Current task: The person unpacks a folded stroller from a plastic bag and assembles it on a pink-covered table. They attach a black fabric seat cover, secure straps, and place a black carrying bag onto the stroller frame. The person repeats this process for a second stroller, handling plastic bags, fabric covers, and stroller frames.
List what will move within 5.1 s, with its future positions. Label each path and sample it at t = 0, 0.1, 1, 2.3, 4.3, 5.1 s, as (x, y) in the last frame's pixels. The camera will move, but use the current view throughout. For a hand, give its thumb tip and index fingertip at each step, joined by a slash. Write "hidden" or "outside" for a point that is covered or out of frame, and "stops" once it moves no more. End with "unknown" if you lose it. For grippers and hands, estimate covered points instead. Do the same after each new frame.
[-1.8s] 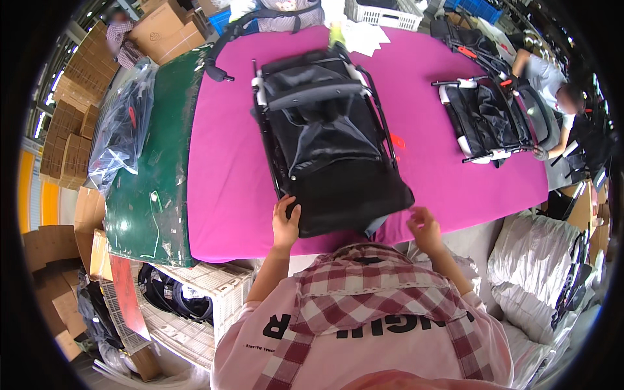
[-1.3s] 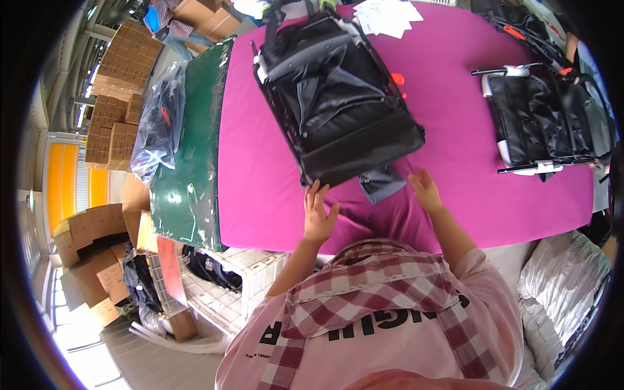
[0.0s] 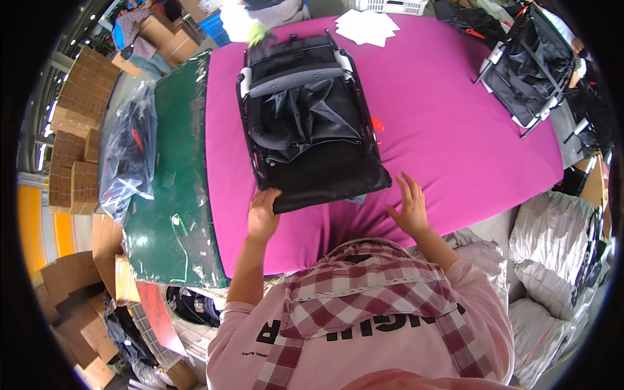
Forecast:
folded black stroller: (307, 125) (306, 125) (302, 121) (292, 122) stops
bundle of black canopies: (226, 318) (226, 318) (226, 318) (226, 318) (211, 316) (192, 350)
left hand: (276, 207)/(279, 191) (276, 210)/(273, 193) (279, 212)/(259, 201) (300, 340)/(299, 340) (238, 302)/(238, 303) (236, 333)/(229, 329)
right hand: (389, 206)/(397, 178) (377, 200)/(378, 171) (377, 161)/(382, 147) (212, 286)/(210, 285) (195, 277)/(180, 271) (226, 326)/(210, 304)

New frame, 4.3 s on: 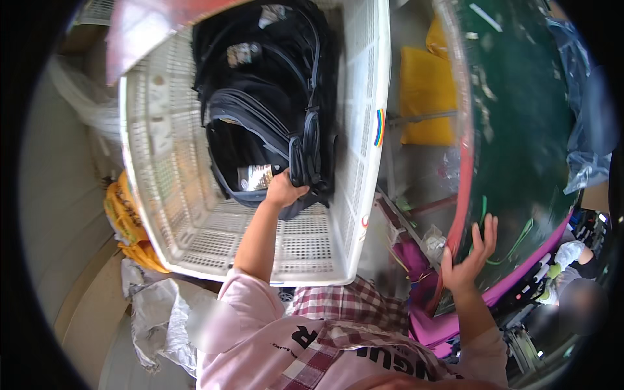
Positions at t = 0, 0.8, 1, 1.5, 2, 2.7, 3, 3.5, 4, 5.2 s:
bundle of black canopies: (265, 151) outside outside (400, 387) (380, 363) (378, 379) (342, 347) (301, 294) (290, 245) (331, 229)
black canopy with label: hidden hidden hidden hidden hidden hidden hidden (368, 224) (425, 381) (503, 365)
green plastic strap: (509, 249) (509, 249) (509, 249) (509, 249) (509, 249) (509, 249) (499, 269) (467, 316) stops
left hand: (307, 188)/(296, 173) (379, 363)/(380, 353) (394, 358)/(397, 343) (389, 339)/(365, 306) (393, 328)/(378, 305) (366, 357)/(365, 341) (362, 347)/(361, 335) (355, 330)/(357, 320) (327, 289)/(325, 281) (311, 228)/(300, 219)
right hand: (452, 248)/(478, 224) (400, 365)/(432, 337) (397, 355)/(424, 324) (391, 339)/(424, 313) (413, 300)/(419, 279) (381, 353)/(389, 336) (432, 321)/(450, 298) (349, 250)/(374, 230) (470, 335)/(469, 335) (505, 382)/(521, 371)

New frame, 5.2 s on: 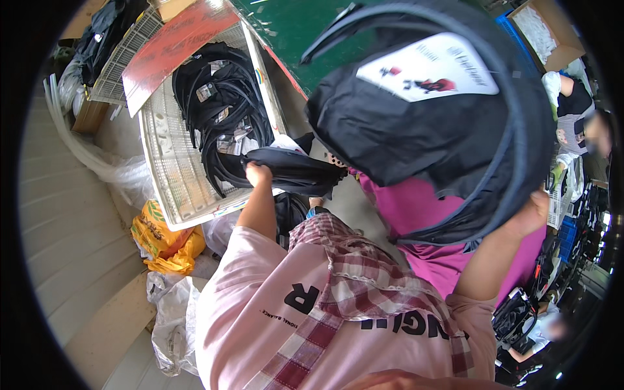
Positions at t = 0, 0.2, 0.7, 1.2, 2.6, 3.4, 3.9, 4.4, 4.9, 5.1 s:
bundle of black canopies: (288, 171) (271, 160) (354, 201) hidden hidden hidden hidden hidden hidden hidden
black canopy with label: (434, 122) (482, 111) (521, 238) (509, 279) (509, 218) stops
left hand: (263, 163)/(255, 160) (220, 134)/(209, 133) (388, 85)/(406, 83) (528, 214)/(523, 179) (506, 199)/(517, 192) (467, 293)/(467, 297) (416, 286)/(425, 283) (415, 283)/(422, 278) stops
right hand: (536, 205)/(538, 165) (560, 237)/(578, 195) (531, 285)/(535, 281) (500, 295)/(506, 286) (510, 230)/(514, 226) (378, 349)/(376, 348) (354, 335)/(349, 338) (353, 327)/(350, 331) unknown

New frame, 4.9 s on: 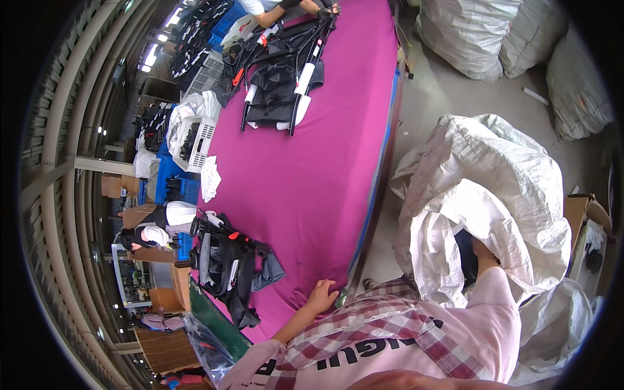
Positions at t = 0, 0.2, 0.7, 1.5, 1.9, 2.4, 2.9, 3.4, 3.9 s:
black double wheel set: hidden hidden (499, 307) (276, 313) (267, 281) (190, 294) (216, 275) stops
black double wheel set: hidden hidden (505, 299) (285, 336) (232, 309) (186, 225) (219, 249) (214, 254) (214, 254)
left hand: (338, 293)/(334, 283) (341, 284)/(338, 274) (342, 274)/(340, 263) (265, 293)/(289, 284) (265, 280)/(267, 276) (191, 307)/(194, 306) (222, 273)/(210, 278) (230, 263)/(216, 261) (267, 231)/(264, 227)

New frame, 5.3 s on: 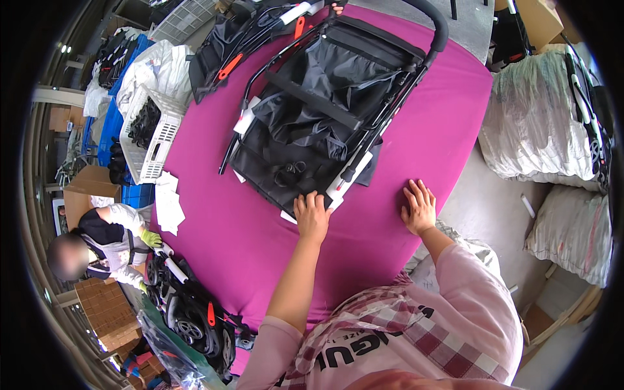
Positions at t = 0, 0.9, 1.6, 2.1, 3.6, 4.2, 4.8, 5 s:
black stroller with padded handle: (317, 112) (325, 124) (321, 136) (318, 136) (320, 122) (343, 104) (343, 99) (343, 98)
left hand: (330, 211)/(321, 197) (312, 236)/(304, 227) (322, 231)/(313, 221) (321, 230)/(312, 221) (348, 165)/(329, 148) (430, 105)/(419, 89) (429, 102)/(420, 87) (427, 105)/(420, 95)
right hand: (405, 209)/(406, 189) (425, 91)/(420, 84) (433, 80)/(431, 78) (438, 82)/(436, 82) (460, 109)/(456, 99) (429, 76)/(427, 74) (432, 70)/(429, 68) (429, 74)/(429, 74)

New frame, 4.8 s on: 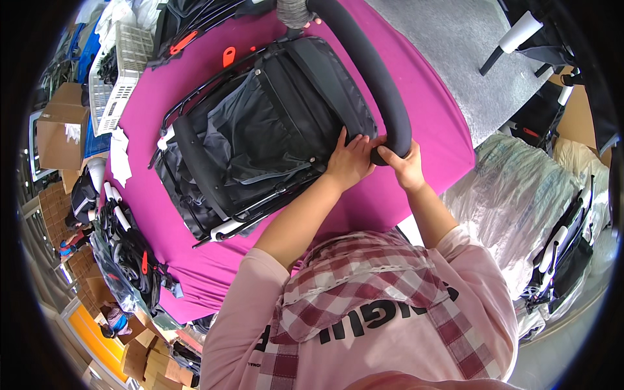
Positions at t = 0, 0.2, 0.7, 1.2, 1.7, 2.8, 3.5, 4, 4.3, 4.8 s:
black stroller with padded handle: (268, 132) (269, 131) (274, 133) (263, 137) (263, 135) (264, 138) (265, 142) (264, 144) (266, 145) (271, 149)
left hand: (371, 162)/(372, 141) (369, 163)/(367, 149) (378, 174)/(376, 158) (382, 161)/(376, 151) (390, 155)/(378, 136) (387, 157)/(377, 144) (393, 164)/(383, 155) (389, 163)/(381, 158) (391, 161)/(381, 154) (397, 167)/(387, 158)
right hand: (381, 149)/(383, 140) (377, 149)/(379, 147) (398, 150)/(397, 159) (382, 169)/(375, 156) (398, 157)/(397, 151) (407, 162)/(404, 158) (406, 164)/(409, 162) (405, 164)/(408, 162) (406, 159)/(408, 157) (415, 162)/(418, 162)

